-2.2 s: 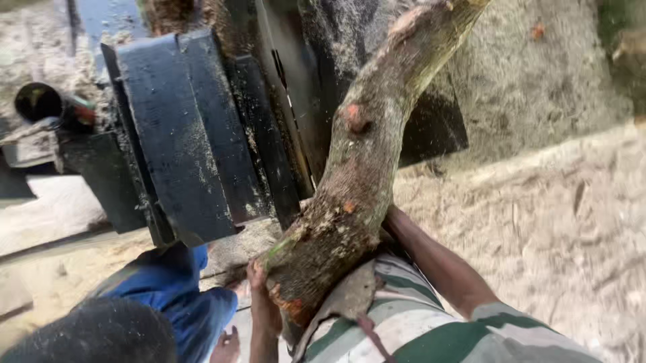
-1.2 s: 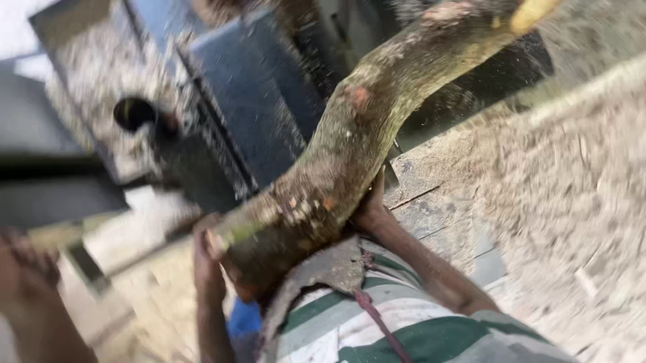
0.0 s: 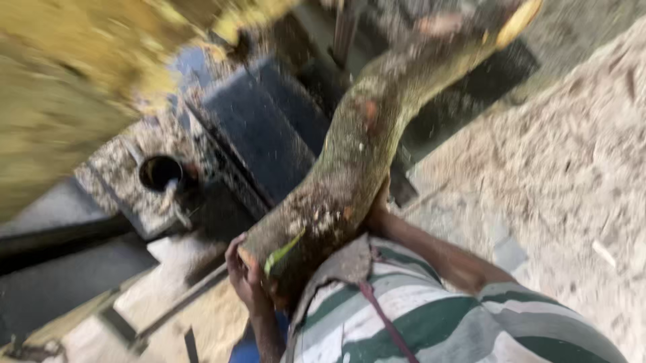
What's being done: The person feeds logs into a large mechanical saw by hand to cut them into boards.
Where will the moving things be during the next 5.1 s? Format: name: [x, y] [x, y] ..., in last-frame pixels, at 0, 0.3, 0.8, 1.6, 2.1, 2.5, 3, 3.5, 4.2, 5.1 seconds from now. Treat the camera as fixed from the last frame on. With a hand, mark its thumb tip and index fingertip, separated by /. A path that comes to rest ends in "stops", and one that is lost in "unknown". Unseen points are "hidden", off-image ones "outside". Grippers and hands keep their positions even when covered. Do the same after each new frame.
long curved log: [358, 146] [356, 145] [345, 139] [355, 136] [355, 135] [363, 129] [358, 126] [361, 124] [314, 149] [238, 62]
left hand: [256, 264]/[240, 242] [261, 273]/[242, 251] [270, 265]/[250, 250] [274, 262]/[254, 242] [267, 261]/[249, 242] [262, 259]/[241, 231] [270, 252]/[245, 235] [258, 247]/[239, 229] [210, 203]/[216, 207] [203, 117]/[198, 120]
right hand: [392, 175]/[355, 177] [390, 170]/[357, 176] [382, 155]/[347, 162] [390, 159]/[357, 159] [387, 160]/[356, 164] [396, 158]/[358, 156] [374, 164]/[354, 167] [360, 176]/[363, 164] [338, 123]/[337, 123] [232, 59]/[265, 15]

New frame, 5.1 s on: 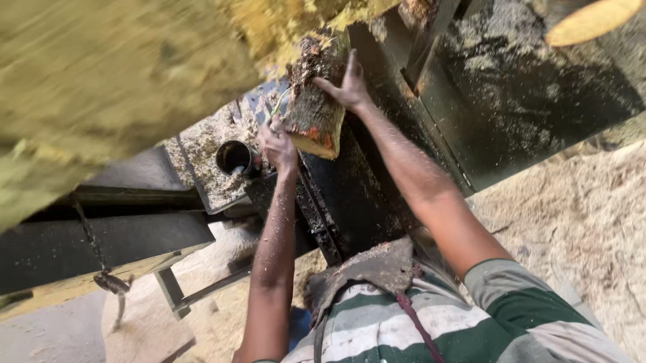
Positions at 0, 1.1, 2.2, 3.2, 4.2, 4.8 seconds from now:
long curved log: [318, 86] [295, 104] hidden hidden hidden hidden
short mossy log: hidden hidden hidden [396, 67] [470, 60] [550, 110]
left hand: [272, 125]/[267, 123] [352, 196]/[319, 183] [433, 314]/[429, 328] [425, 296]/[413, 291] [502, 93]/[441, 103] [566, 190]/[538, 176]
right hand: [314, 79]/[358, 43] [502, 210]/[505, 199] [532, 216]/[529, 203] [507, 156]/[506, 145] [508, 94]/[495, 111] [571, 210]/[632, 180]

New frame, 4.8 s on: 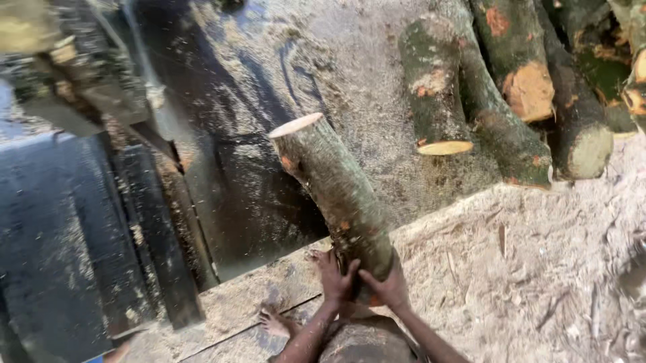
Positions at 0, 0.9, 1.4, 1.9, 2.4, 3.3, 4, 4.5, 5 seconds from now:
short mossy log: [338, 197] [272, 268] [261, 286] [254, 309] [246, 310] outside outside outside [171, 288]
thick dark wooden bar: [161, 237] [161, 237] [214, 335] [120, 340] outside stops
left hand: [357, 259]/[341, 246] [225, 326]/[238, 340] outside/[262, 361] outside [268, 323]/[288, 315] outside/[270, 352] [290, 339]/[300, 327] [285, 267]/[292, 265] [273, 208]/[283, 220]
right hand: [362, 276]/[394, 247] [336, 294]/[342, 250] [333, 289]/[336, 255] [335, 305]/[347, 267] [315, 344]/[331, 291] outside/[310, 310] [303, 341]/[312, 284] [300, 264]/[304, 217] [284, 201]/[290, 164]

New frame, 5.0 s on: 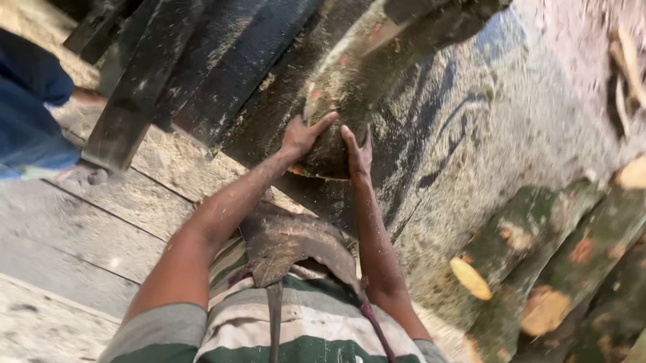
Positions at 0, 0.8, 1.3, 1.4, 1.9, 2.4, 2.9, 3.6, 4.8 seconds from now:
short mossy log: [353, 81] [361, 64] [329, 116] [329, 124] [337, 217] [337, 217] [123, 185] outside [58, 137]
left hand: [330, 119]/[310, 130] [354, 140]/[310, 131] [305, 165]/[286, 151] [281, 191]/[261, 180] [232, 207]/[228, 205] [164, 202]/[166, 191] [194, 215]/[189, 173] [95, 222]/[135, 226] [169, 193]/[160, 138]
right hand: [343, 130]/[371, 121] [367, 133]/[383, 138] [374, 120]/[393, 130] [375, 112]/[391, 122] [316, 172]/[345, 160] [333, 251]/[351, 261] [257, 194]/[251, 198] [103, 253]/[181, 240] [193, 179]/[240, 186]

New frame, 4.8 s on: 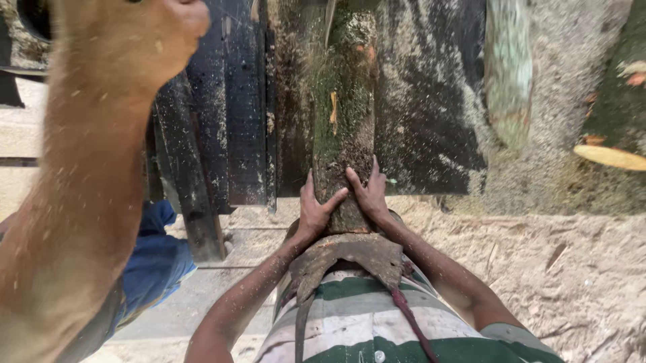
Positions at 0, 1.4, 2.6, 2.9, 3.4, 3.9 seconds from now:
short mossy log: [346, 111] [320, 26] [341, 48] stops
thick dark wooden bar: [189, 166] [189, 166] [189, 166] [228, 218] [246, 219] [266, 191]
thin dark wooden strip: [271, 121] [271, 121] [298, 152] [277, 142] [219, 188] [219, 188]
left hand: [346, 193]/[308, 170] [340, 97]/[306, 66] [327, 214]/[304, 214] [254, 218]/[200, 215] [284, 278]/[262, 268] [295, 242]/[268, 241]
right hand: [350, 173]/[377, 157] [351, 49]/[362, 36] [298, 164]/[310, 144] [266, 147]/[287, 123] [270, 238]/[276, 201] [279, 177]/[286, 167]

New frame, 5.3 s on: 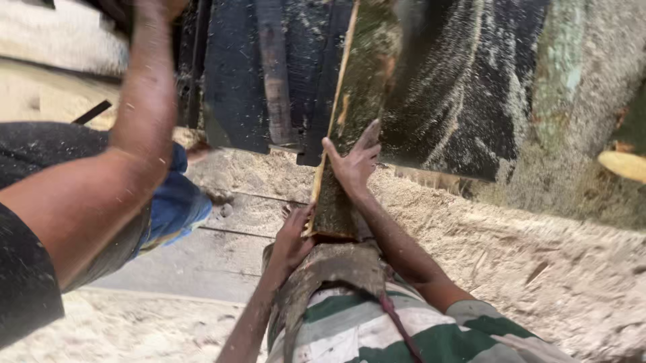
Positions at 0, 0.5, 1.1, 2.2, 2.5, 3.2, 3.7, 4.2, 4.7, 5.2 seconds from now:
short mossy log: [355, 111] [354, 66] [366, 47] [351, 38] [354, 24] [354, 24] [354, 24] [354, 24] [354, 24] [403, 133]
thick dark wooden bar: [321, 91] [321, 91] [321, 91] [321, 91] [321, 91] [299, 137] [271, 168] [295, 90] stops
left hand: [315, 236]/[311, 201] [313, 201]/[322, 164] [333, 135]/[324, 106] [327, 56]/[319, 32] [328, 93]/[316, 75] [266, 218]/[260, 216] [236, 242]/[257, 236] [256, 213]/[262, 217] [252, 230]/[247, 233] [289, 220]/[286, 211]
right hand: [325, 146]/[380, 128] [327, 107]/[384, 96] [364, 66]/[393, 70] [415, 107]/[405, 109] [390, 167]/[408, 144] [301, 172]/[314, 153] [279, 178]/[299, 157] [289, 181]/[281, 158] [478, 134]/[469, 127] [364, 171]/[401, 154]

